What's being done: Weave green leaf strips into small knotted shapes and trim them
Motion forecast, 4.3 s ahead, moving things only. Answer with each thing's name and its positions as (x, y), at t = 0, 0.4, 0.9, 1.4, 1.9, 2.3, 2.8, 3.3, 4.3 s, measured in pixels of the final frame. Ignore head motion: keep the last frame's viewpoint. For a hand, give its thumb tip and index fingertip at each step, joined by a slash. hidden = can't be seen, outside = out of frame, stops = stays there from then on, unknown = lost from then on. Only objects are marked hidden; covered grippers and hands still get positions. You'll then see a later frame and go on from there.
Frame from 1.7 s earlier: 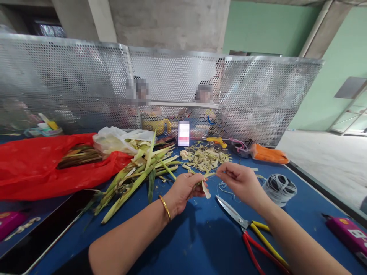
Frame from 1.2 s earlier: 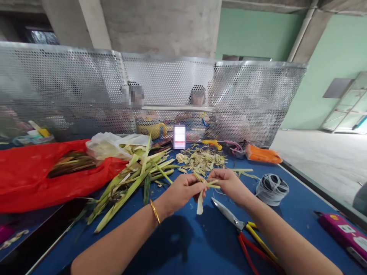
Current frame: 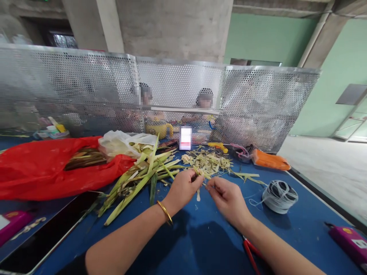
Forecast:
small woven leaf knot: (199, 180) (209, 191) (200, 183) (200, 187) (211, 194) (199, 182) (200, 179) (207, 190) (202, 187)
thin pale gray thread: (252, 202) (224, 191) (252, 202) (252, 202) (256, 202) (258, 202) (259, 203) hidden hidden
left hand: (203, 177)/(199, 186) (214, 192)/(210, 201) (204, 178)/(202, 187) (207, 184)/(204, 192) (219, 196)/(214, 192) (203, 183)/(202, 183) (205, 180)/(202, 179) (215, 189)/(210, 188) (208, 192)/(204, 191)
right hand: (208, 187)/(209, 194) (214, 180)/(217, 185) (208, 192)/(203, 196) (209, 190)/(209, 197) (211, 184)/(214, 189) (212, 190)/(214, 197) (210, 188)/(214, 193) (213, 186)/(216, 191) (211, 189)/(210, 196)

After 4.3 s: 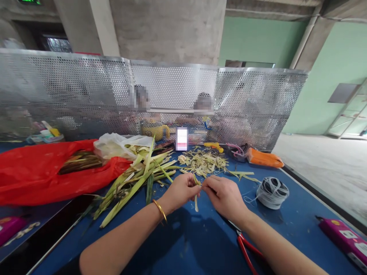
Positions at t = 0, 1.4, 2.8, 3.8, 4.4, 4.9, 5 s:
thin pale gray thread: hidden hidden hidden (250, 194) (220, 193) (250, 200) (250, 200)
left hand: (202, 190)/(199, 189) (204, 187)/(201, 192) (201, 182)/(201, 182) (200, 180)/(200, 182) (202, 184)/(201, 189) stops
right hand: (206, 187)/(205, 194) (207, 182)/(205, 186) (209, 187)/(212, 190) (203, 184)/(209, 193) (213, 172)/(214, 173) (201, 186)/(200, 187) (203, 185)/(204, 188)

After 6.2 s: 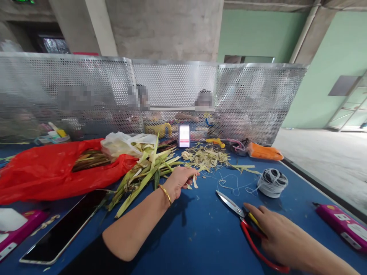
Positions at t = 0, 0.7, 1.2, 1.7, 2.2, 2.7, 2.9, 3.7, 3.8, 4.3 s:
small woven leaf knot: (194, 177) (194, 173) (198, 178) (200, 181) (200, 180) (190, 167) (189, 171) (195, 181) (195, 182) (198, 172)
scissors with red and yellow handles: (243, 214) (220, 190) (218, 192) (220, 194) (220, 195) (218, 171) (218, 172) (217, 181) (217, 181) (223, 170)
left hand: (199, 172)/(198, 176) (197, 167)/(196, 170) (201, 172)/(201, 176) (204, 175)/(203, 180) (205, 173)/(204, 179) (193, 160)/(193, 165) (194, 161)/(193, 165) (202, 173)/(204, 178) (202, 173)/(204, 178) (200, 167)/(197, 167)
right hand: (272, 238)/(244, 207) (228, 210)/(219, 193) (219, 204)/(213, 196) (218, 206)/(213, 202) (216, 208)/(213, 204) (217, 182)/(216, 173) (214, 180)/(213, 174) (216, 190)/(215, 192) (216, 191)/(216, 193) (222, 181)/(218, 175)

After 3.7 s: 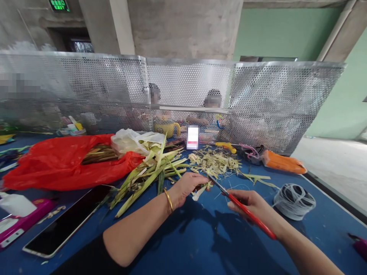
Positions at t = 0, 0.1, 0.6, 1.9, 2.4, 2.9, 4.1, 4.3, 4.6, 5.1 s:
small woven leaf knot: (201, 189) (201, 190) (205, 179) (204, 177) (201, 179) (211, 175) hidden hidden hidden hidden
scissors with red and yellow handles: (227, 194) (227, 195) (237, 182) (228, 192) (231, 192) (218, 221) (220, 212) stops
long green leaf strip: (176, 171) (176, 171) (176, 171) (176, 171) (176, 171) (176, 171) (176, 171) (176, 171) (176, 171) (187, 185)
left hand: (209, 181)/(212, 187) (210, 181)/(212, 187) (207, 173)/(204, 174) (202, 172)/(200, 170) (199, 170)/(200, 171) (211, 165)/(213, 169) (143, 165)/(145, 163) (143, 171)/(146, 173) (184, 182)/(176, 195) (190, 176)/(188, 184)
right hand: (225, 204)/(223, 205) (225, 205)/(224, 206) (233, 194)/(228, 185) (224, 203)/(224, 203) (228, 201)/(230, 198) (227, 243)/(228, 229) (237, 221)/(221, 204) (235, 219)/(224, 206) (230, 212)/(224, 204) (220, 199)/(216, 192)

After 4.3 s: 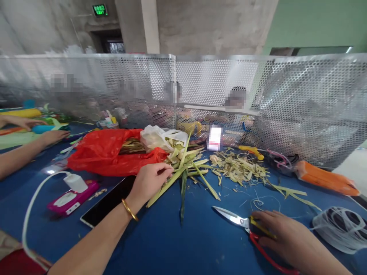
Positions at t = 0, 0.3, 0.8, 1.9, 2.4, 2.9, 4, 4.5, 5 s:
long green leaf strip: (207, 183) (207, 183) (224, 194) (256, 246) (249, 253) (246, 238) (285, 201) (285, 200) hidden
left hand: (173, 170)/(175, 172) (209, 185)/(202, 198) (217, 180)/(214, 188) (246, 216)/(242, 226) (244, 213)/(235, 220) (243, 219)/(237, 225) (235, 220)/(237, 225) (217, 201)/(220, 205) (212, 189)/(213, 192)
right hand: (264, 234)/(250, 218) (259, 225)/(250, 215) (251, 211)/(245, 202) (253, 194)/(255, 201) (236, 203)/(239, 204) (244, 196)/(247, 194) (287, 179)/(293, 181) (287, 188)/(298, 188) (313, 263)/(305, 262)

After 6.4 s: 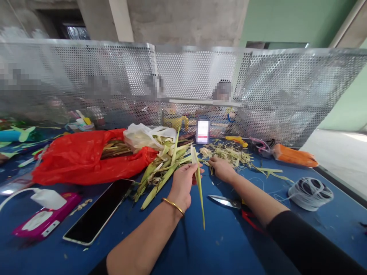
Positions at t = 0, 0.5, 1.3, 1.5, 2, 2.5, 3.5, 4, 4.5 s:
scissors with red and yellow handles: (237, 205) (237, 205) (237, 205) (237, 205) (237, 204) (248, 182) (239, 195) (249, 207) (249, 207)
long green leaf strip: (200, 184) (202, 188) (230, 217) (225, 218) (206, 201) (203, 198) (206, 203) (218, 214) (225, 221)
left hand: (200, 163)/(202, 165) (206, 170)/(208, 172) (240, 197)/(237, 198) (236, 192)/(233, 193) (220, 181)/(221, 183) (217, 177)/(218, 184) (220, 180)/(222, 182) (232, 188)/(227, 196) (238, 198)/(233, 197)
right hand: (215, 166)/(207, 164) (207, 168)/(206, 163) (230, 184)/(235, 187) (232, 186)/(235, 193) (257, 213)/(239, 199) (246, 198)/(241, 183) (246, 204)/(238, 192) (223, 185)/(230, 190) (231, 183)/(233, 185)

